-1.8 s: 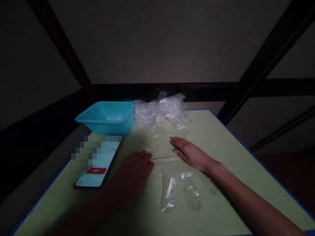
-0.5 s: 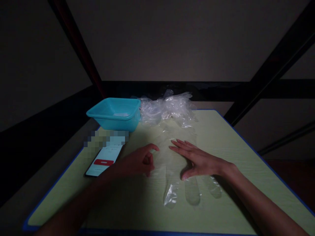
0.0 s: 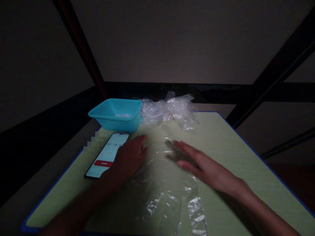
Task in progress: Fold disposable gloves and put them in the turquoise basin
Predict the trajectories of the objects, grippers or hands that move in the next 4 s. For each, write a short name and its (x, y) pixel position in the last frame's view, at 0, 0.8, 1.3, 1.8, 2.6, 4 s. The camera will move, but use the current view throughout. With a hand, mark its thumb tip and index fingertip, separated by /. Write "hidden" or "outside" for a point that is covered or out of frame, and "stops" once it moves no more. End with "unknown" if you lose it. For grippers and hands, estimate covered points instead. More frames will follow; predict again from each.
clear disposable plastic glove: (170, 180) (172, 182) (170, 182) (170, 180) (169, 172) (174, 179)
left hand: (145, 147)/(146, 140) (172, 177)/(170, 156) (167, 162)/(163, 148) (167, 163)/(160, 146) (160, 139)/(159, 130) (160, 158)/(163, 160)
right hand: (177, 164)/(170, 144) (173, 160)/(168, 145) (174, 167)/(176, 149) (170, 159)/(171, 143) (187, 148)/(181, 137) (197, 148)/(189, 149)

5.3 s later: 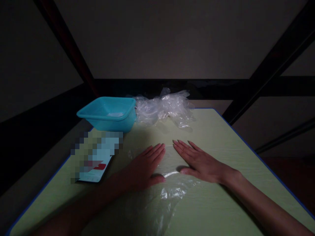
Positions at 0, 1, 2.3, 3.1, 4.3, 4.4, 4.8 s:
clear disposable plastic glove: (168, 177) (170, 158) (171, 154) stops
left hand: (163, 181)/(168, 152) (154, 162)/(155, 145) (160, 172)/(160, 177) (159, 161)/(158, 147) (157, 159)/(160, 143) (157, 159)/(159, 143) (154, 155)/(158, 149)
right hand: (179, 174)/(172, 146) (192, 156)/(188, 137) (170, 175)/(169, 179) (175, 166)/(170, 164) (182, 168)/(172, 161) (181, 167)/(172, 162) (180, 203)/(162, 169)

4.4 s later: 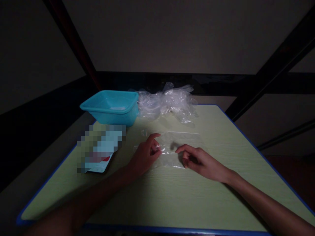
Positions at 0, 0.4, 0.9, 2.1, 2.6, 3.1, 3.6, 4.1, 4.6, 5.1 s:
clear disposable plastic glove: (174, 149) (174, 149) (175, 150) (174, 158) (178, 161) (180, 165) (177, 181) (176, 184) stops
left hand: (159, 152)/(161, 137) (157, 148)/(161, 142) (156, 148)/(160, 145) (154, 149)/(158, 151) (173, 174)/(173, 148) (172, 185)/(174, 155) (154, 211)/(169, 164) outside/(175, 187) (156, 218)/(180, 199) outside/(173, 199)
right hand: (183, 161)/(175, 155) (182, 193)/(165, 161) (181, 201)/(164, 165) (192, 182)/(179, 164) (190, 157)/(179, 144) (187, 172)/(179, 145) (215, 230)/(192, 171) (195, 231)/(184, 193) (196, 222)/(181, 192) (195, 196)/(177, 180)

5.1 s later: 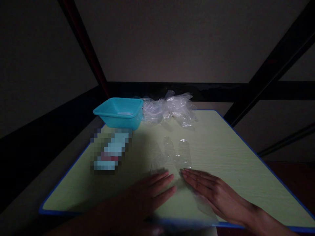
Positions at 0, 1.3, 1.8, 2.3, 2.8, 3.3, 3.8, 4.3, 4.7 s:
clear disposable plastic glove: (178, 182) (174, 173) (169, 159) (170, 156) (170, 154) (170, 154) (170, 154) (170, 153) (167, 154)
left hand: (160, 235)/(176, 192) (152, 172)/(147, 182) (155, 164)/(152, 169) (156, 166)/(153, 162) (153, 165)/(152, 154) (164, 164)/(169, 152) (172, 175)/(172, 152) (168, 159)/(168, 144) (166, 157)/(167, 143)
right hand: (195, 191)/(179, 177) (190, 168)/(188, 178) (180, 155)/(183, 155) (185, 157)/(183, 144) (188, 157)/(181, 149) (178, 164)/(170, 151) (171, 177)/(169, 151) (176, 157)/(171, 142) (168, 160)/(167, 143)

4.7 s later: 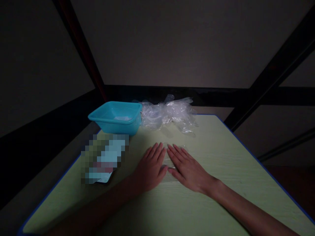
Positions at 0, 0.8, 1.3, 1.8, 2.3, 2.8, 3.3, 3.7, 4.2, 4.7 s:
clear disposable plastic glove: (167, 163) (171, 164) (171, 163) (176, 158) (182, 180) (174, 170) (181, 178) (178, 180) (181, 179) (175, 171)
left hand: (165, 166)/(166, 150) (163, 184)/(169, 176) (165, 183)/(167, 178) (154, 162)/(160, 162) (161, 158)/(156, 161) (155, 155)/(153, 147) (161, 200)/(159, 156) (154, 169)/(163, 163) (166, 175)/(173, 156) (160, 165)/(164, 149)
right hand: (168, 170)/(166, 151) (187, 188)/(184, 184) (191, 172)/(185, 178) (197, 160)/(193, 165) (189, 152)/(193, 153) (188, 163)/(185, 142) (177, 144)/(169, 130) (189, 152)/(178, 146) (194, 151)/(184, 145) (190, 157)/(185, 159)

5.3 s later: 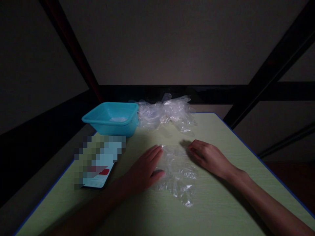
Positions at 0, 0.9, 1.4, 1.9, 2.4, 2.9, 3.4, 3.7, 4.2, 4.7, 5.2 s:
clear disposable plastic glove: (175, 173) (175, 173) (174, 166) (173, 169) (174, 163) (173, 161) (172, 162) (172, 160) (171, 157) (172, 155) (172, 154)
left hand: (162, 173)/(165, 152) (159, 182)/(163, 178) (155, 195)/(164, 180) (154, 183)/(158, 184) (158, 175)/(160, 180) (160, 173)/(163, 172) (159, 173)/(161, 173) (158, 173)/(161, 173) (159, 156)/(158, 163) (160, 156)/(157, 144) (156, 156)/(154, 140)
right hand: (191, 151)/(189, 155) (181, 176)/(184, 176) (181, 188)/(177, 188) (184, 179)/(180, 182) (169, 181)/(165, 180) (177, 178)/(168, 173) (188, 181)/(177, 176) (192, 177)/(184, 183) (183, 160)/(188, 170) (184, 157)/(185, 159) (182, 154)/(183, 148)

